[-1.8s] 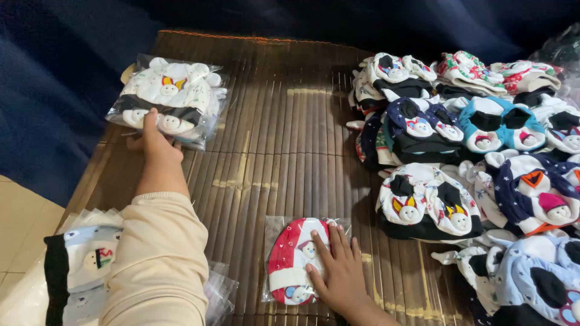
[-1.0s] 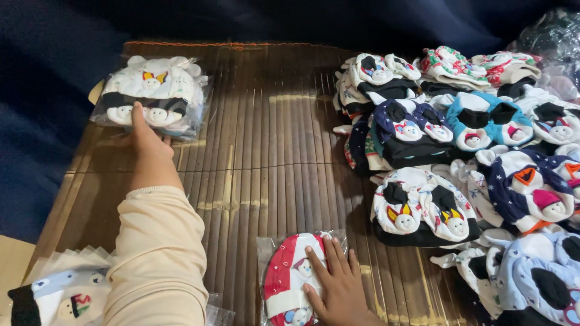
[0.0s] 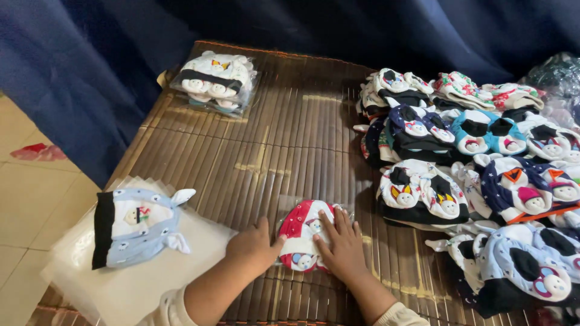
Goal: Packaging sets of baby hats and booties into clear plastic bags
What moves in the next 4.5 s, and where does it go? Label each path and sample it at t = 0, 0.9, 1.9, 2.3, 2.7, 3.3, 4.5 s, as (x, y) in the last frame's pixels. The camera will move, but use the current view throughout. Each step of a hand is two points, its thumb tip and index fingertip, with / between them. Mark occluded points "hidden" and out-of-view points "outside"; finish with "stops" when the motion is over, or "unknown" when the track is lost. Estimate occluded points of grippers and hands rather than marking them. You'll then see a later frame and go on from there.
bagged red hat and booties set: (308, 235) (284, 215) (195, 148) (190, 146) (184, 144) stops
white bunny-ear hat with black brim: (422, 197) (422, 197) (422, 197) (422, 197) (422, 197) (422, 197) (408, 179)
white bootie with yellow-eared face: (400, 187) (400, 187) (400, 187) (400, 187) (400, 187) (400, 187) (390, 171)
white bootie with yellow-eared face: (443, 196) (443, 196) (443, 196) (443, 196) (443, 196) (443, 196) (430, 179)
left hand: (280, 237)/(259, 224) (260, 208)/(249, 196) (200, 154)/(186, 139) (228, 165)/(205, 142) (224, 163)/(203, 142) (305, 202)/(292, 176) (381, 169)/(373, 166)
right hand: (316, 238)/(322, 212) (317, 238)/(319, 216) (310, 246)/(317, 221) (310, 246)/(317, 220) (311, 246)/(318, 221) (316, 247)/(319, 225) (438, 177)/(448, 176)

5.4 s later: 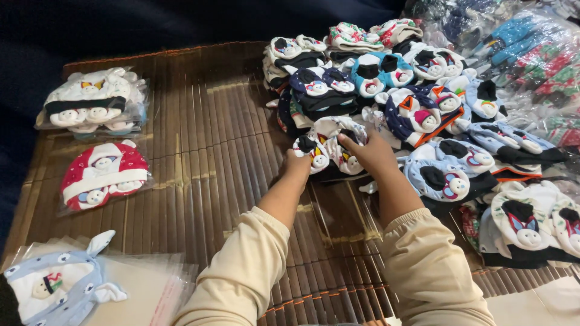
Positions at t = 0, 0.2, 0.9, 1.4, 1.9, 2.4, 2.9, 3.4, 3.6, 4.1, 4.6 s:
white bunny-ear hat with black brim: (332, 152) (331, 151) (255, 209) (254, 214) (255, 218) (255, 218) (253, 219) (255, 210) (252, 200) (249, 208) (248, 217)
white bootie with yellow-eared face: (312, 152) (314, 150) (228, 218) (224, 229) (197, 222) (188, 226) (172, 234) stops
white bootie with yellow-eared face: (347, 151) (348, 150) (270, 210) (265, 213) (297, 189) (298, 202) (305, 206) stops
left hand: (306, 159)/(299, 155) (308, 154)/(300, 149) (228, 217)/(219, 202) (233, 216)/(224, 210) (199, 213)/(194, 201) (187, 219)/(188, 197) (240, 242)/(241, 226) (216, 234)/(216, 223) (203, 202)/(210, 188) (216, 229)/(226, 207) (223, 237)/(233, 217)
right hand: (340, 138)/(361, 144) (352, 144)/(363, 138) (271, 205)/(281, 193) (253, 249)/(246, 217) (308, 202)/(305, 183) (307, 228)/(299, 199) (279, 232)/(272, 223) (303, 213)/(291, 207) (304, 183)/(288, 178) (292, 211)/(278, 206) (282, 227)/(260, 213)

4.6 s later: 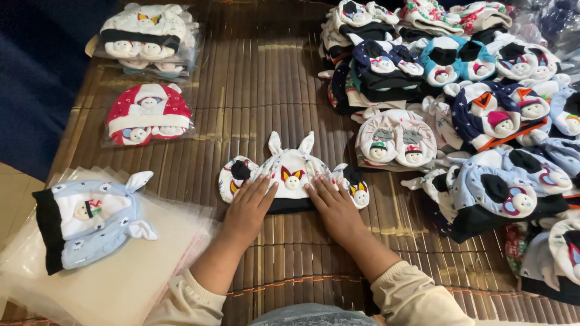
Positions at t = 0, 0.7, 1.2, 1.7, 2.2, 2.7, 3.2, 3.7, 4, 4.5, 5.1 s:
white bootie with yellow-eared face: (352, 186) (352, 186) (348, 182) (347, 182) (361, 176) (307, 196) (310, 197) (320, 207) stops
left hand: (265, 199)/(279, 182) (259, 204)/(268, 185) (282, 210)/(294, 190) (288, 203)/(299, 185) (298, 194)/(297, 178) (293, 180)/(296, 170) (301, 182)/(305, 165) (285, 200)/(301, 185) (275, 198)/(291, 181) (270, 206)/(284, 185) (276, 209)/(279, 195)
right hand: (322, 202)/(304, 184) (315, 224)/(312, 196) (349, 217)/(342, 185) (357, 210)/(341, 184) (366, 185)/(365, 170) (302, 218)/(293, 204) (313, 209)/(313, 200) (330, 214)/(319, 203) (332, 215)/(331, 202) (334, 209)/(323, 194) (266, 194)/(265, 183)

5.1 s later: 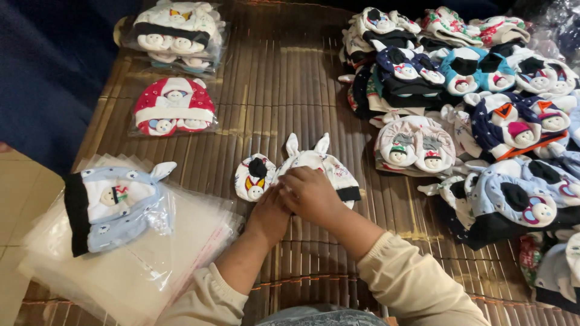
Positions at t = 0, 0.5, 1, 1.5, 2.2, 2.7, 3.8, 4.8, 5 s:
white bootie with yellow-eared face: (255, 177) (252, 169) (286, 156) (307, 191) (289, 205) (287, 213) (295, 212) stops
left hand: (289, 208)/(292, 194) (279, 206)/(285, 191) (285, 204)/(303, 189) (288, 190)/(286, 187) (286, 194)/(287, 188) (272, 208)/(277, 204) (286, 172)/(278, 169) (299, 144)/(288, 145) (294, 146)/(287, 137)
right hand: (283, 192)/(282, 181) (250, 186)/(247, 168) (296, 157)/(294, 149) (312, 212)/(302, 199) (293, 215)/(290, 201) (301, 225)/(293, 213) (342, 174)/(342, 169) (316, 147)/(323, 149) (314, 143)/(319, 140)

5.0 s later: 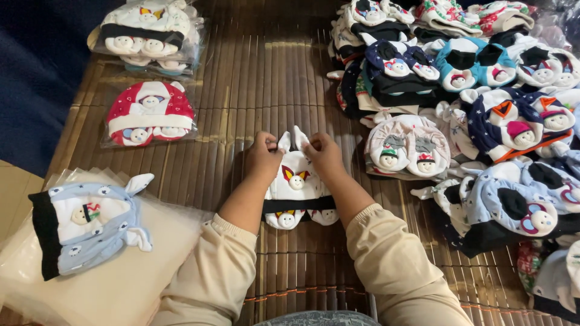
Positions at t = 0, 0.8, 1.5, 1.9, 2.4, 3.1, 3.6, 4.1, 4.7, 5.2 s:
white bunny-ear hat with black brim: (298, 179) (299, 182) (301, 183) (299, 185) (298, 186) (294, 194) stops
clear plastic bag: (145, 251) (145, 251) (145, 251) (145, 251) (145, 251) (145, 251) (145, 251) (145, 251) (146, 261) (208, 229)
left hand: (282, 152)/(274, 142) (263, 172)/(258, 173) (262, 196)/(258, 187) (272, 199)/(262, 186) (265, 206)/(259, 184) (288, 225)/(281, 191) (177, 290)/(151, 252) (168, 271)/(165, 247) (166, 255)/(155, 227) (154, 250)/(143, 233)
right hand: (303, 147)/(308, 143) (332, 165)/(338, 165) (337, 195)/(342, 192) (331, 198)/(338, 193) (332, 203)/(341, 187) (301, 222)/(300, 190) (289, 222)/(296, 181) (200, 282)/(184, 253) (200, 240)/(188, 238) (271, 199)/(258, 201)

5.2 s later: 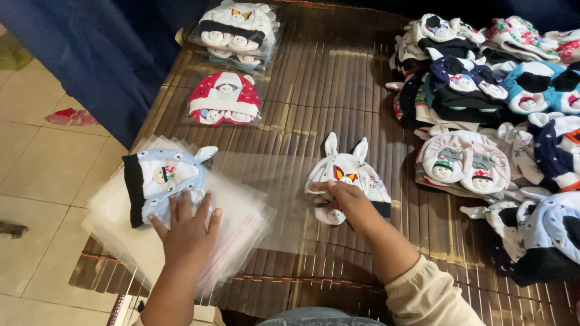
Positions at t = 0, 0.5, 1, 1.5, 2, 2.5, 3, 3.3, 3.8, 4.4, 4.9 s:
white bunny-ear hat with black brim: (348, 182) (348, 182) (344, 177) (353, 179) (371, 182) (374, 183) (366, 175) (368, 177) stops
white bootie with yellow-eared face: (330, 215) (330, 215) (330, 215) (330, 215) (368, 214) (373, 217) hidden hidden hidden hidden hidden
white bootie with yellow-eared face: (370, 214) (370, 214) (370, 214) (370, 214) (407, 210) (407, 212) hidden hidden hidden hidden hidden
clear plastic bag: (265, 201) (282, 198) (271, 191) (270, 182) (277, 179) (279, 170) (279, 170) (279, 170) (279, 170) (287, 187) (287, 177)
left hand: (218, 210)/(208, 196) (289, 219)/(279, 192) (295, 186)/(277, 163) (298, 180)/(281, 155) (306, 194)/(310, 162) (356, 197)/(362, 193) (361, 201)/(365, 196) (357, 201)/(355, 203) (354, 204)/(356, 199) (301, 263)/(295, 225) (295, 234)/(303, 214)
right hand: (327, 181)/(312, 182) (332, 182)/(330, 170) (363, 187)/(386, 187) (376, 190)/(387, 178) (393, 186)/(407, 174) (384, 193)/(410, 182) (371, 195)/(379, 176) (371, 208)/(374, 194) (365, 213)/(370, 191) (371, 211)/(376, 192) (379, 209)/(389, 188)

